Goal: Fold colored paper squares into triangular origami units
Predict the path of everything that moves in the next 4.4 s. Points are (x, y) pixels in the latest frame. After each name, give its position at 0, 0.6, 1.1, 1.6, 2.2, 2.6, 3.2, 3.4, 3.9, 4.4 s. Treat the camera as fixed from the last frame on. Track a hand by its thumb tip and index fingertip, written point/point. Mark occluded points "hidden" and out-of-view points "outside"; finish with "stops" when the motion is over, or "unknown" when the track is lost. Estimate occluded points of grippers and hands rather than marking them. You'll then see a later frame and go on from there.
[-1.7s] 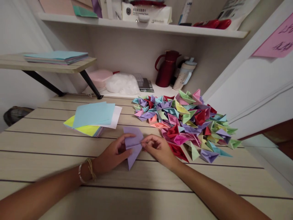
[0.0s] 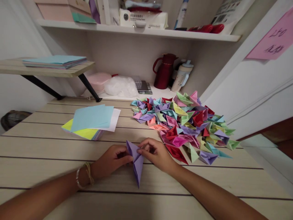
purple origami paper: (136, 160) (141, 159) (139, 149) (139, 156) (138, 156) (137, 151) (138, 150) (138, 151) (136, 155) (136, 153)
left hand: (134, 158)/(132, 162) (133, 156)/(134, 158) (131, 158)/(132, 160) (133, 159)/(132, 158) (133, 153)/(134, 145) (134, 157)/(138, 148) (136, 158)/(139, 142) (135, 159)/(140, 145) (133, 158)/(136, 148) (136, 161)/(139, 147)
right hand: (139, 152)/(138, 148) (138, 165)/(133, 147) (142, 153)/(136, 144) (139, 157)/(139, 156) (138, 155)/(139, 155) (142, 153)/(138, 140) (143, 153)/(135, 138) (143, 155)/(136, 137) (142, 160)/(133, 141) (143, 157)/(136, 140)

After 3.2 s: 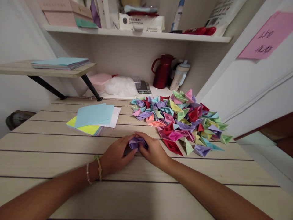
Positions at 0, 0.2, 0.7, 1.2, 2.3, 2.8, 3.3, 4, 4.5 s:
purple origami paper: (137, 143) (137, 144) (135, 147) (135, 146) (139, 152) (138, 155) (131, 153) (136, 150) (140, 148)
left hand: (135, 150)/(138, 137) (134, 151)/(139, 139) (133, 150)/(135, 142) (135, 152)/(138, 141) (133, 146)/(139, 142) (134, 148)/(136, 143) (130, 140)/(128, 138) (130, 142)/(128, 137) (131, 146)/(130, 141)
right hand: (142, 146)/(135, 133) (141, 149)/(135, 132) (141, 152)/(132, 135) (142, 149)/(135, 134) (145, 147)/(135, 143) (145, 150)/(134, 145) (139, 155)/(135, 152) (140, 148)/(137, 143) (142, 143)/(138, 138)

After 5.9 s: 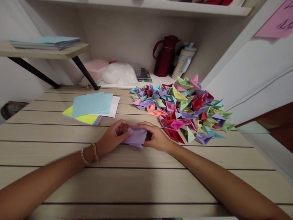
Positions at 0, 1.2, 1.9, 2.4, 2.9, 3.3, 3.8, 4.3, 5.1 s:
purple origami paper: (136, 137) (136, 135) (135, 131) (134, 128) (138, 128) (138, 129) (135, 129) (134, 132) (136, 133)
left hand: (132, 133)/(131, 128) (132, 136)/(133, 130) (129, 127)/(127, 126) (131, 133)/(131, 123) (130, 130)/(135, 130) (130, 132)/(136, 127) (134, 136)/(135, 122) (131, 135)/(135, 125) (132, 131)/(131, 127)
right hand: (142, 143)/(133, 129) (140, 137)/(136, 130) (142, 125)/(142, 125) (139, 134)/(136, 124) (140, 130)/(138, 128) (140, 133)/(139, 126) (139, 134)/(135, 121) (141, 131)/(137, 128) (141, 127)/(141, 129)

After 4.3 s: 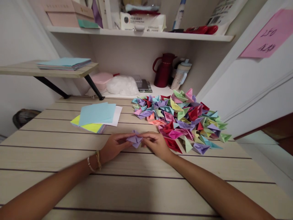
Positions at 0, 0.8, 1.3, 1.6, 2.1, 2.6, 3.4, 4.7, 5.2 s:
purple origami paper: (135, 141) (137, 142) (135, 141) (134, 138) (135, 143) (134, 141) (137, 143) (140, 145) (141, 146)
left hand: (132, 143)/(136, 134) (133, 140)/(132, 136) (135, 146)/(135, 138) (134, 143)/(135, 134) (134, 144)/(137, 143) (133, 143)/(137, 141) (135, 148)/(133, 140) (134, 148)/(138, 147) (133, 149)/(139, 149)
right hand: (142, 140)/(137, 137) (142, 137)/(141, 138) (142, 140)/(139, 138) (139, 145)/(135, 135) (139, 144)/(136, 144) (140, 143)/(136, 140) (142, 147)/(137, 139) (137, 149)/(135, 144) (140, 151)/(134, 145)

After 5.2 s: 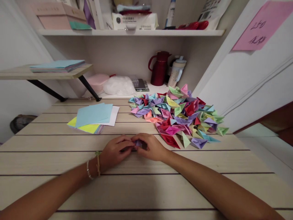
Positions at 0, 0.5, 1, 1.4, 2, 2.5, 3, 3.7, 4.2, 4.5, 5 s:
purple origami paper: (138, 144) (137, 144) (136, 145) (138, 144) (136, 142) (136, 140) (138, 142) (142, 139) (187, 107) (187, 105) (186, 107)
light blue paper sheet: (91, 115) (91, 115) (91, 115) (91, 115) (91, 115) (91, 115) (91, 115) (91, 115) (91, 113) (93, 114) (119, 124)
light blue paper sheet: (108, 113) (108, 113) (108, 113) (108, 113) (108, 113) (108, 113) (108, 113) (108, 113) (106, 113) (102, 112) (118, 123)
left hand: (131, 148)/(136, 147) (130, 147)/(135, 145) (131, 145)/(134, 144) (132, 146)/(134, 146) (129, 141)/(129, 141) (128, 140)/(127, 139) (126, 143)/(129, 141) (115, 133)/(116, 124) (105, 124)/(103, 117) (100, 122)/(101, 120) (105, 126)/(107, 130)
right hand: (137, 149)/(131, 143) (138, 148)/(131, 142) (140, 145)/(129, 142) (133, 148)/(131, 144) (136, 140)/(133, 139) (135, 145)/(132, 137) (136, 145)/(134, 138) (142, 140)/(139, 135) (186, 107)/(186, 104) (187, 107)/(188, 100) (148, 136)/(150, 115)

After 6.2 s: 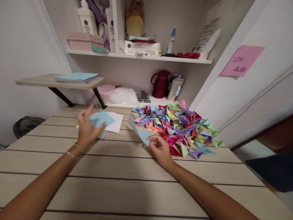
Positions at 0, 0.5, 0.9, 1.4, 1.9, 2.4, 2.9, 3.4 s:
light blue paper sheet: (141, 132) (136, 139) (137, 137) (139, 140) (136, 138) stops
left hand: (104, 125)/(91, 108) (124, 144)/(126, 143) (129, 141)/(126, 145) (134, 144)/(127, 133) (133, 142)/(131, 139) stops
right hand: (148, 143)/(149, 141) (144, 152)/(144, 144) (146, 142)/(147, 141) (146, 141)/(152, 130) (141, 144)/(144, 135) stops

